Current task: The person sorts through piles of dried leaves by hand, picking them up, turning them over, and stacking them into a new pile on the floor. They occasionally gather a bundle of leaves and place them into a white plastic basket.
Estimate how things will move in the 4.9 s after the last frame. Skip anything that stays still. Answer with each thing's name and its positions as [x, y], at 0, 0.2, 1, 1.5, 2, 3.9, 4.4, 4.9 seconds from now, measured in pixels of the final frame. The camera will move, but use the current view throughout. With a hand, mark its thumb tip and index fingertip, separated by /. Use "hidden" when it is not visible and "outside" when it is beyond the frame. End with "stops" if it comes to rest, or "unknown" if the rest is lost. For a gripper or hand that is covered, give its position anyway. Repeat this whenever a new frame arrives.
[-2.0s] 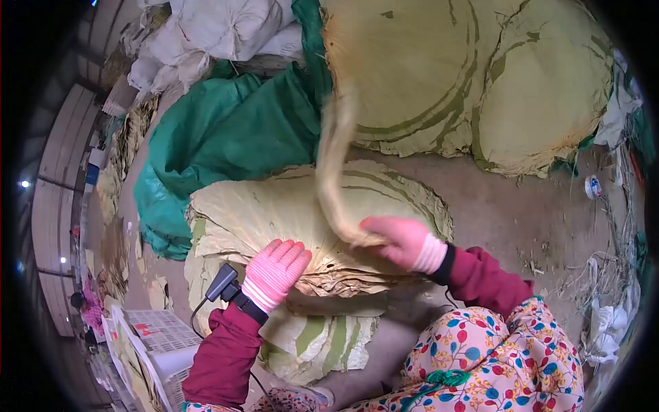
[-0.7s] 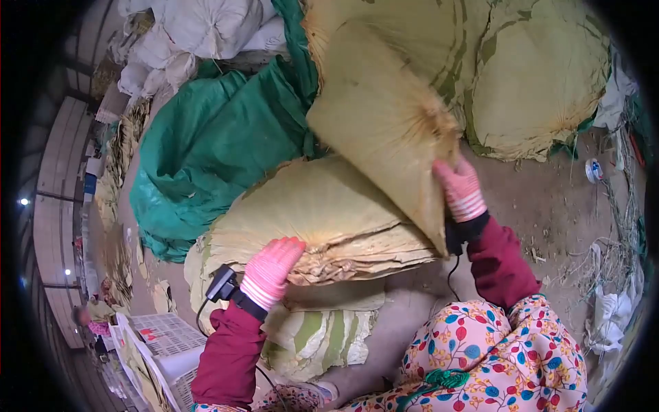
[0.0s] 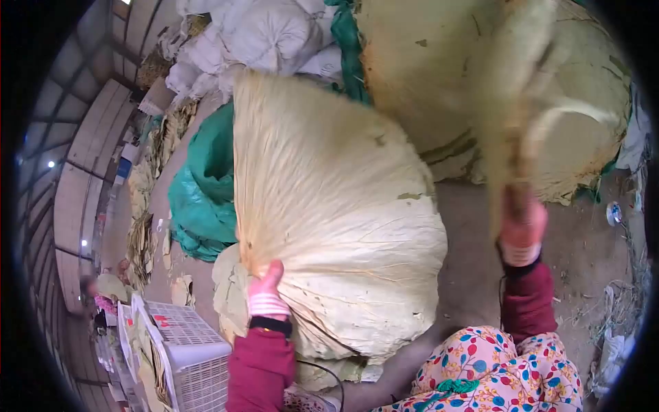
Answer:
folded dried lotus leaf: [515, 103] [369, 169] [338, 267] [304, 288] [304, 288] hidden hidden hidden
thick bundle of pale leaves: [335, 216] [326, 293] hidden hidden hidden hidden hidden hidden
bundle of green-rimmed leaves: [422, 67] [422, 67] [422, 67] [422, 67] [434, 59] [462, 271] stops
fan-shaped dried leaf bunch: [577, 118] [577, 118] [577, 118] [577, 118] [577, 118] hidden [522, 107] [516, 134]
left hand: [276, 262]/[269, 255] [306, 304]/[295, 303] [364, 300]/[359, 277] [313, 329]/[308, 308] [325, 334]/[318, 318] unknown
right hand: [504, 198]/[512, 175] [378, 275]/[365, 257] [400, 269]/[403, 259] [477, 137]/[488, 133] [465, 74]/[475, 78] unknown

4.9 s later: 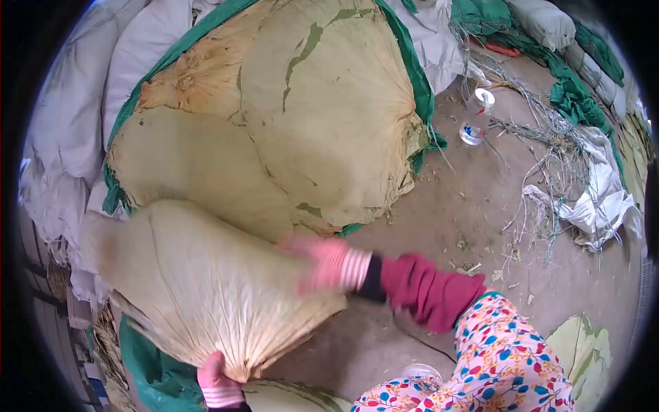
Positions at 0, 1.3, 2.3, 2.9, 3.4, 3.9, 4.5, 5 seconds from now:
fan-shaped dried leaf bunch: [221, 283] [248, 327] hidden hidden hidden hidden hidden hidden
olive dried leaf bunch: [329, 113] [333, 97] hidden [294, 393] [294, 393] [294, 393] hidden hidden
layered dried leaf bundle: hidden hidden [337, 101] [319, 121] [296, 148] [195, 343] [158, 364] outside
wrinkled olive leaf: hidden hidden hidden hidden hidden [274, 246] [338, 153] [334, 145]
broad dried leaf bundle: [185, 165] [185, 165] [185, 165] [185, 165] [185, 165] [185, 165] [185, 165] [199, 203]
left hand: [216, 355]/[223, 339] [234, 361]/[241, 345] unknown
right hand: [305, 270]/[296, 238] [375, 230]/[387, 196] unknown

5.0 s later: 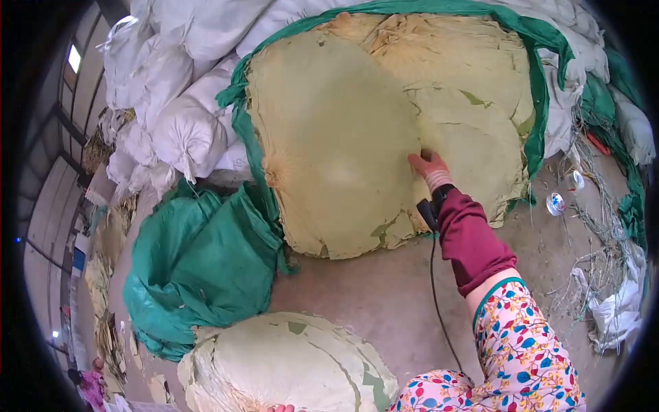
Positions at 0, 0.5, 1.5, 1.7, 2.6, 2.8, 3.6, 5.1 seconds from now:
broad dried leaf bundle: [335, 144] [316, 163] [298, 353] [301, 379] [294, 375] [294, 375] [294, 375] hidden
small yellowish leaf: hidden hidden [420, 235] [419, 235] [359, 275] [326, 277] hidden hidden
small pale green leaf: hidden hidden [354, 283] [354, 283] [315, 293] hidden hidden hidden
oval dried leaf bundle: hidden hidden [326, 170] [326, 170] [326, 170] [326, 170] [322, 153] [311, 360]
left hand: outside/[301, 402] [279, 359]/[255, 339] outside/[274, 394] outside outside/[259, 402] outside/[268, 406] [303, 411]/[295, 393] unknown
right hand: [408, 158]/[421, 155] [338, 195]/[337, 183] [424, 268]/[433, 236] [422, 284]/[415, 259] [385, 301]/[374, 295] [370, 297]/[361, 290] [373, 150]/[384, 147] unknown

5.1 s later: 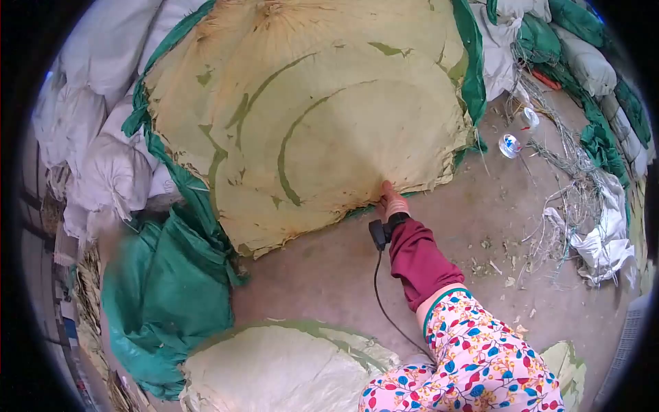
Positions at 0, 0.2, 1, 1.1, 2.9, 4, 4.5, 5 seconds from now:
wrinkled olive leaf: hidden [368, 139] [312, 208] [306, 249] [267, 360] hidden hidden hidden
brown-stemmed leaf bundle: [309, 31] [309, 31] [309, 31] [309, 31] hidden [199, 237] [280, 361] [280, 361]
green-banded leaf bundle: hidden hidden hidden hidden [239, 170] [239, 170] [239, 170] [279, 187]

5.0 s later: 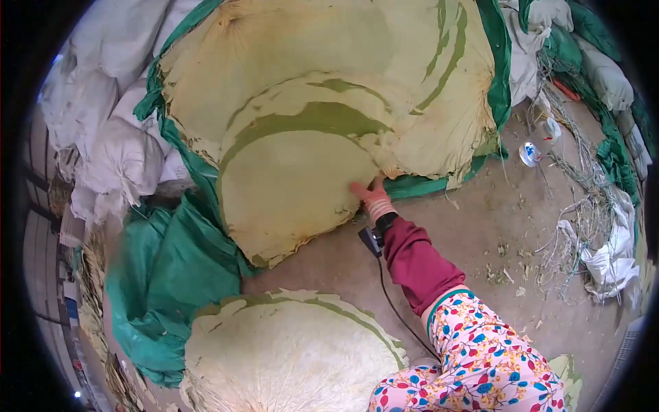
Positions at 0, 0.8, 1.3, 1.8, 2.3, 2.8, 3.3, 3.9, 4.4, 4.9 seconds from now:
green-banded leaf bundle: [299, 180] [260, 229] [264, 384] outside [188, 362] stops
smooth folded lotus leaf: hidden hidden [296, 161] [296, 161] [296, 161] [300, 168] [297, 204] [294, 348] [295, 351] [327, 343]
small folded olive leaf: hidden hidden hidden hidden hidden hidden hidden [278, 177] [268, 204] [265, 283]
left hand: outside [231, 334]/[196, 327] outside [332, 405]/[313, 387] outside/[288, 403] [315, 411]/[306, 401] [302, 396]/[273, 378] [288, 396]/[289, 383] [291, 386]/[291, 373] [287, 385]/[292, 377]
right hand: [352, 185]/[368, 178] [233, 310]/[230, 308] [340, 314]/[330, 315] [337, 345]/[327, 321] [327, 310]/[331, 293] [355, 179]/[368, 179] [318, 244]/[322, 250] [344, 209]/[352, 204] [295, 240]/[293, 244] [342, 232]/[347, 215]

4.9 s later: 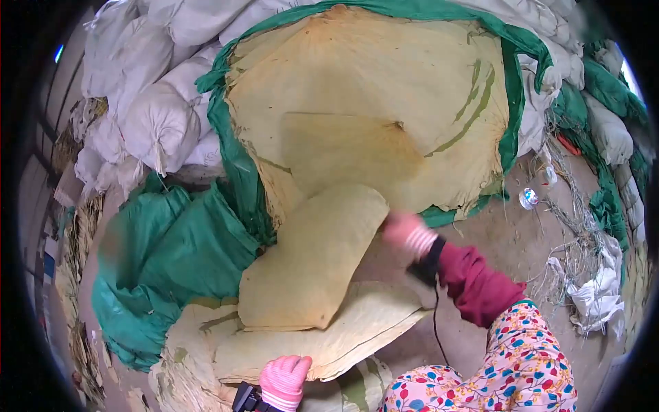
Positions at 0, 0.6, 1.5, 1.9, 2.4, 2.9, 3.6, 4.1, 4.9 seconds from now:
smooth folded lotus leaf: [345, 335] [316, 357] [272, 388] [211, 407] [223, 405] [222, 406] outside [260, 400] [294, 372]
small folded olive leaf: [309, 263] [288, 319] hidden hidden hidden hidden hidden hidden hidden
fan-shaped green-edged leaf: [350, 149] [293, 249] [272, 321] [255, 410] outside outside outside outside outside
left hand: [305, 371]/[312, 362] [300, 381]/[304, 372] outside outside outside outside outside outside outside/[274, 406]
right hand: [382, 230]/[385, 218] [351, 289]/[333, 288] [319, 353]/[303, 348] outside outside unknown

